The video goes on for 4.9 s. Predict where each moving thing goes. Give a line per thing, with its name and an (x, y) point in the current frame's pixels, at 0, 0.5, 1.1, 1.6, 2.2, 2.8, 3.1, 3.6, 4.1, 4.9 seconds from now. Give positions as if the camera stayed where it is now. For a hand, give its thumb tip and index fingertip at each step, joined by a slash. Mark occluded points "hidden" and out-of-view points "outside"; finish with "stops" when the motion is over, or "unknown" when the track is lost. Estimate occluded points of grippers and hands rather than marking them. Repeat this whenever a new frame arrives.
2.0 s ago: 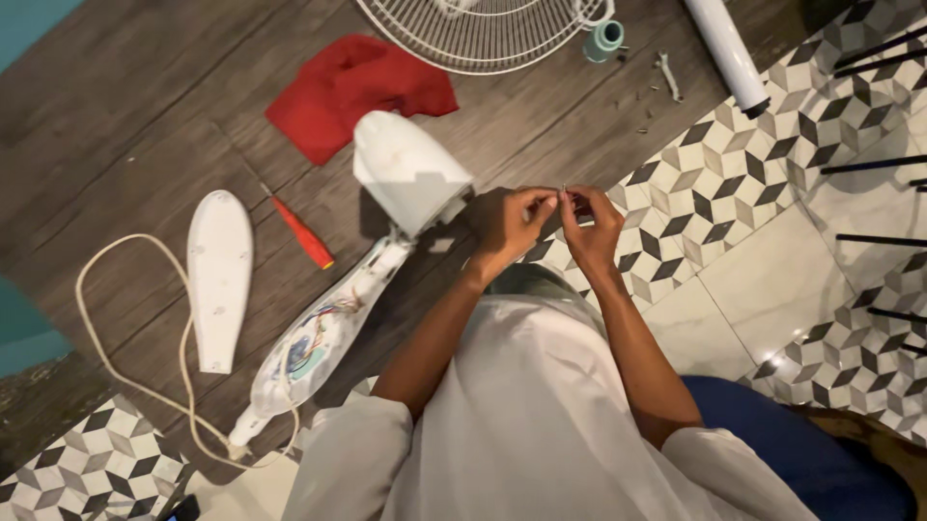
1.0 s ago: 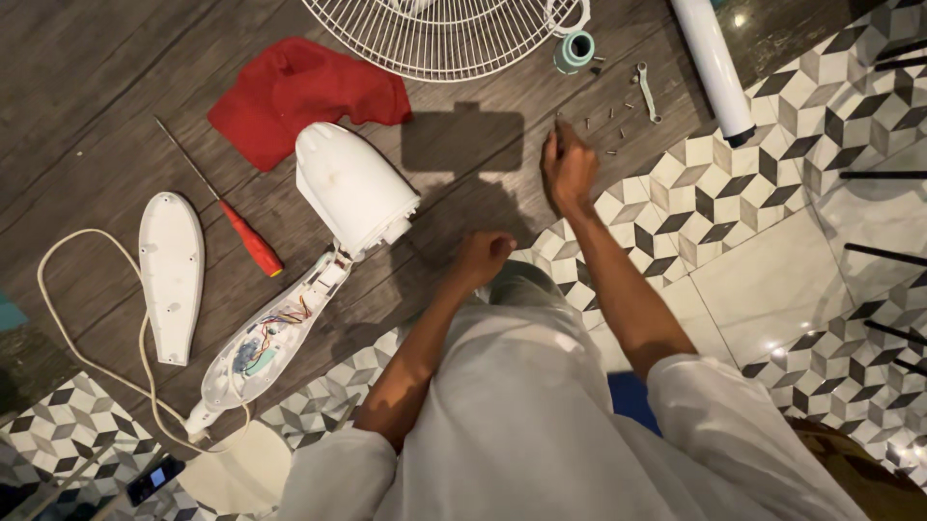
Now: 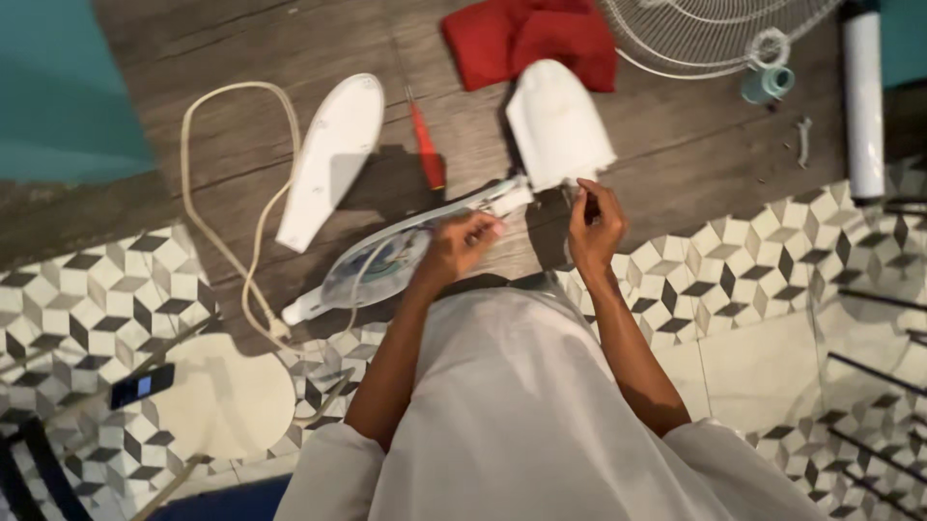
white plastic cover panel: (332, 156) (379, 118) (405, 180) (450, 238) (451, 207) (420, 249) (428, 235) (436, 230) stops
white fan motor and neck body: (495, 200) (495, 200) (495, 200) (495, 200) (495, 200) (495, 200) (495, 200) (536, 172) stops
left hand: (499, 231)/(498, 226) (369, 192)/(327, 149) (369, 252)/(338, 202) (387, 260)/(384, 250) (410, 278)/(378, 227) (388, 286)/(374, 204) (403, 283)/(380, 220) (402, 285)/(385, 219) (402, 280)/(382, 216) (408, 279)/(386, 217)
right hand: (581, 191)/(579, 181) (498, 171)/(494, 162) (501, 214)/(499, 199) (519, 224)/(521, 210) (489, 221)/(516, 187) (453, 229)/(430, 210) (439, 230)/(419, 195) (508, 217)/(494, 173) (510, 215)/(494, 177) (517, 215)/(497, 176)

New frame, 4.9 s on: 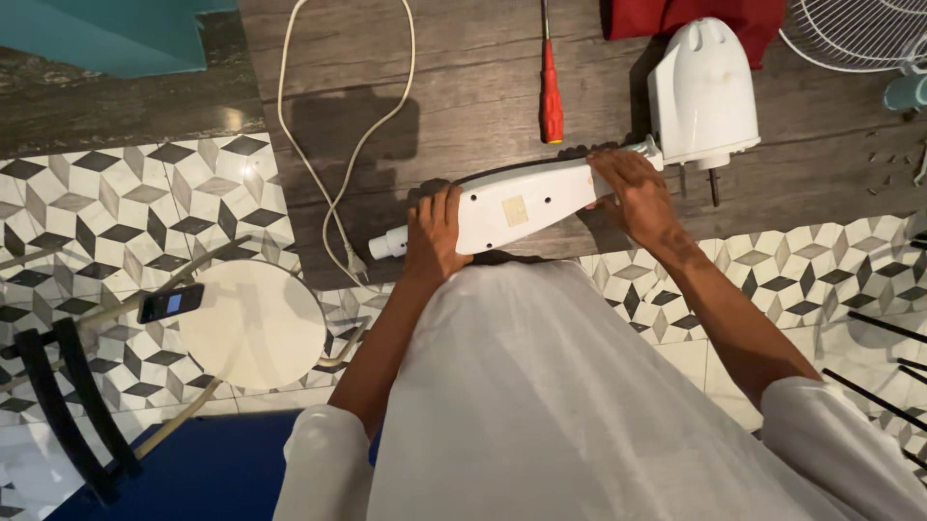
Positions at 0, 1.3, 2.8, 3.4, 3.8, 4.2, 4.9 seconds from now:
white plastic cover panel: (517, 207) (537, 202) stops
small metal screw: hidden hidden (759, 191) (793, 192) (815, 197) (849, 214) (845, 228)
small metal screw: hidden hidden (792, 199) (784, 198) (789, 202) (797, 220) (792, 231)
left hand: (468, 255)/(457, 187) (726, 236)/(733, 223) (757, 196)/(767, 177) (793, 192)/(797, 185) (809, 198)/(818, 190) (836, 215)/(853, 206) (834, 231)/(854, 220)
right hand: (599, 201)/(590, 158) (767, 232)/(777, 226) (788, 203)/(800, 199) (781, 201)/(787, 194) (786, 210)/(796, 202) (794, 225)/(809, 216) (790, 237)/(801, 233)

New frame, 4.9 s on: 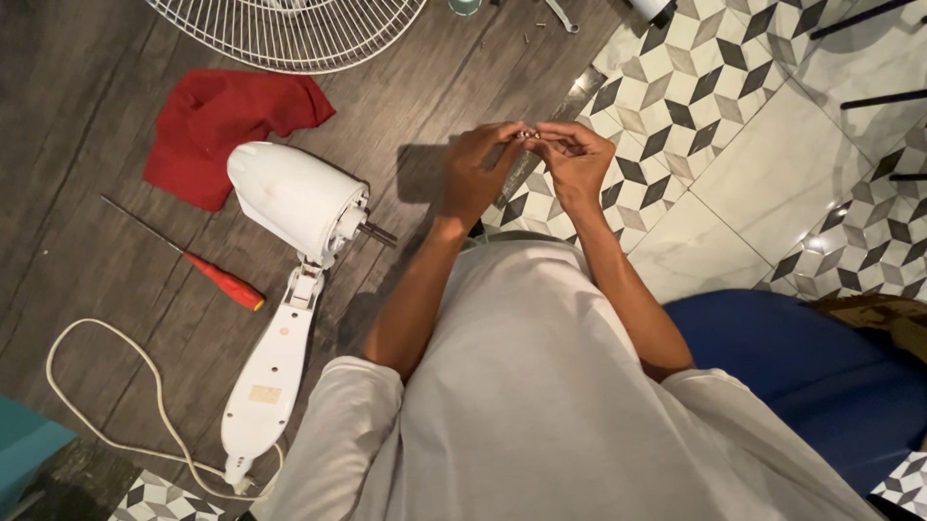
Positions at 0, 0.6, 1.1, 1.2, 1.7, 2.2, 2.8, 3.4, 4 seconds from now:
small metal screw: (523, 133) (494, 130) (480, 128) (477, 128) (495, 99) (493, 101) (489, 104) (488, 103) (472, 136)
small metal screw: hidden hidden (557, 23) (558, 24) (524, 75) (502, 102) (500, 105) (502, 104) (509, 112)
left hand: (522, 141)/(518, 124) (493, 137)/(486, 122) (482, 136)/(473, 119) (480, 134)/(471, 117) (489, 116)/(494, 96) (490, 111)/(487, 91) (488, 112)/(484, 96) (484, 115)/(478, 98) (475, 142)/(470, 132)
right hand: (535, 138)/(540, 126) (541, 88)/(548, 81) (556, 28)/(566, 16) (558, 26)/(566, 18) (528, 86)/(524, 74) (500, 112)/(498, 96) (503, 114)/(500, 97) (506, 116)/(501, 96) (509, 112)/(507, 105)

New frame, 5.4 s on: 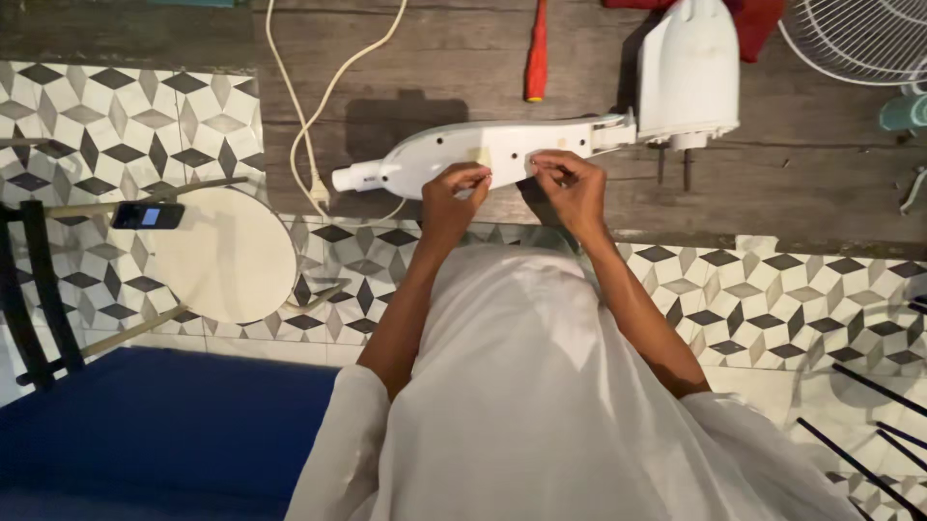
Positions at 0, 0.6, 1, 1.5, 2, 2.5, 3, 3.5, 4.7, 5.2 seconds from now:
white fan motor and neck body: (608, 135) (608, 135) (608, 135) (608, 135) (608, 135) (608, 135) (608, 135) (608, 135) (607, 106) (610, 112)
red-handled screwdriver: (540, 29) (540, 29) (540, 29) (540, 29) (540, 29) (540, 29) (540, 29) (540, 29) (540, 29) (555, 11)
small metal screw: (488, 172) (444, 171) (439, 171) (447, 169) (439, 163) (440, 164) (440, 166) (442, 163) hidden hidden
small metal screw: hidden hidden hidden (451, 167) (445, 135) (439, 133) (439, 129) stops
small metal screw: (535, 162) (516, 146) hidden hidden hidden hidden hidden hidden hidden hidden
left hand: (488, 181)/(486, 169) (443, 177)/(442, 165) (439, 178)/(439, 166) (447, 175)/(446, 160) (443, 166)/(436, 154) (443, 167)/(437, 155) (440, 168)/(437, 159) (442, 170)/(442, 156) (456, 184)/(449, 149) (454, 185)/(448, 159)
right hand: (534, 167)/(534, 156) (518, 153)/(519, 143) (521, 150)/(520, 139) (462, 174)/(461, 162) (457, 140)/(455, 130) (450, 139)/(444, 127) (450, 142)/(443, 130) (471, 140)/(466, 124) (549, 80)/(550, 62) (550, 65)/(571, 62)

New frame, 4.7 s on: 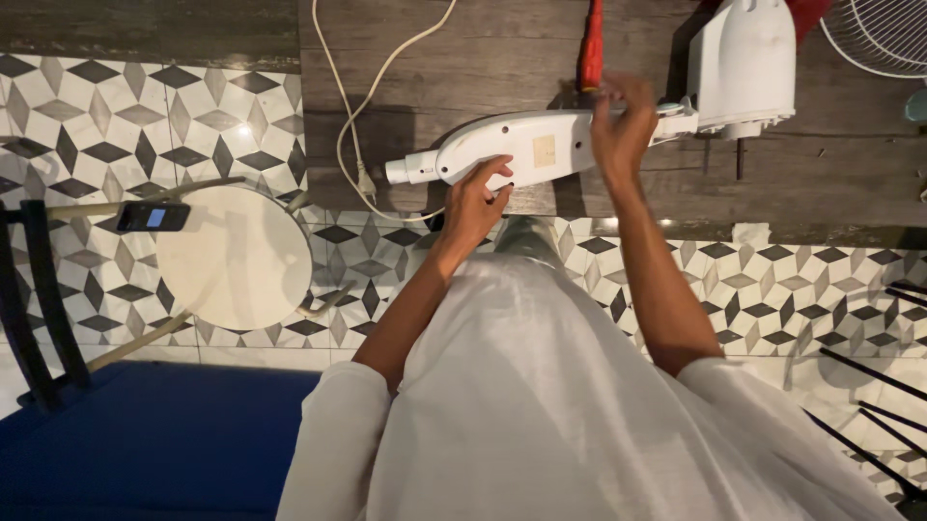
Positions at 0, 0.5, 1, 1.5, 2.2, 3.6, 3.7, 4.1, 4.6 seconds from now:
red-handled screwdriver: (594, 23) (598, 23) (682, 15) (662, 138) (628, 150) (555, 154) (551, 150) (565, 160) (575, 181)
left hand: (511, 191)/(510, 155) (512, 192)/(509, 166) (520, 145)/(506, 122) (521, 146)/(510, 124) (520, 146)/(509, 128) (516, 144)/(503, 126) (515, 144)/(501, 127) (523, 174)/(484, 139) (525, 180)/(483, 126)
right hand: (606, 93)/(609, 75) (585, 76)/(604, 74) (732, 37)/(758, 13) (738, 145)/(739, 131) (675, 166)/(705, 144) (569, 190)/(582, 155) (572, 183)/(598, 148) (649, 198)/(590, 154) (630, 233)/(629, 200)

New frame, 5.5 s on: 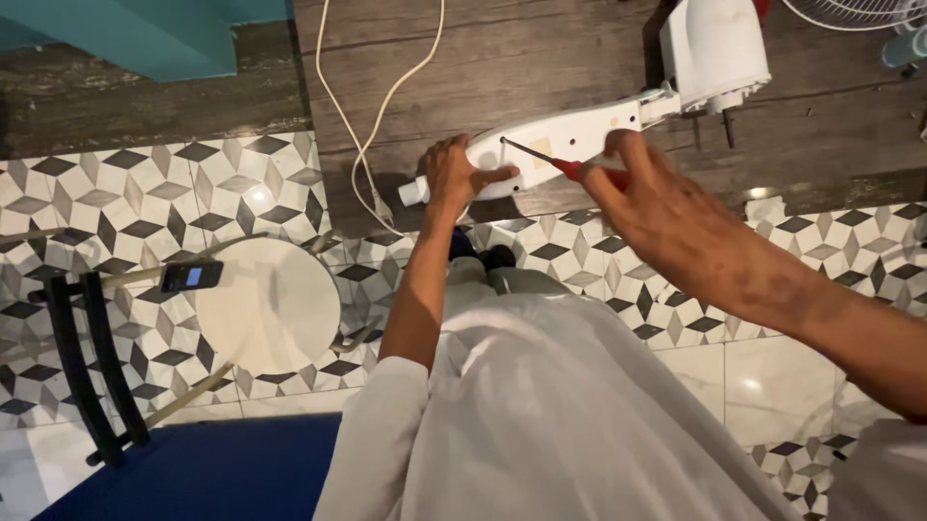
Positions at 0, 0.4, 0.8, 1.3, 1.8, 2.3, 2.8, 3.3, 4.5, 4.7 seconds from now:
white plastic cover panel: (543, 146) (538, 147) (549, 148) (562, 150) (562, 156) (558, 156) (558, 155) (558, 153) (550, 159) (551, 161)
red-handled screwdriver: (571, 169) (569, 175) (567, 168) (601, 167) (596, 189) (593, 183) (579, 170) (575, 178) (573, 190) (578, 204)
left hand: (517, 175)/(468, 135) (515, 179)/(466, 140) (525, 174)/(476, 141) (537, 181)/(488, 155) (534, 194)/(484, 157) (532, 192)/(484, 154) (531, 193)/(482, 150) (529, 188)/(484, 155) (521, 193)/(477, 154) (520, 195)/(478, 158)
right hand: (604, 204)/(602, 168) (587, 213)/(596, 177) (594, 200)/(603, 158) (627, 194)/(654, 192) (619, 201)/(628, 204) (603, 189)/(617, 194) (594, 182)/(610, 173) (605, 211)/(617, 181) (615, 229)/(587, 186) (584, 224)/(607, 206)

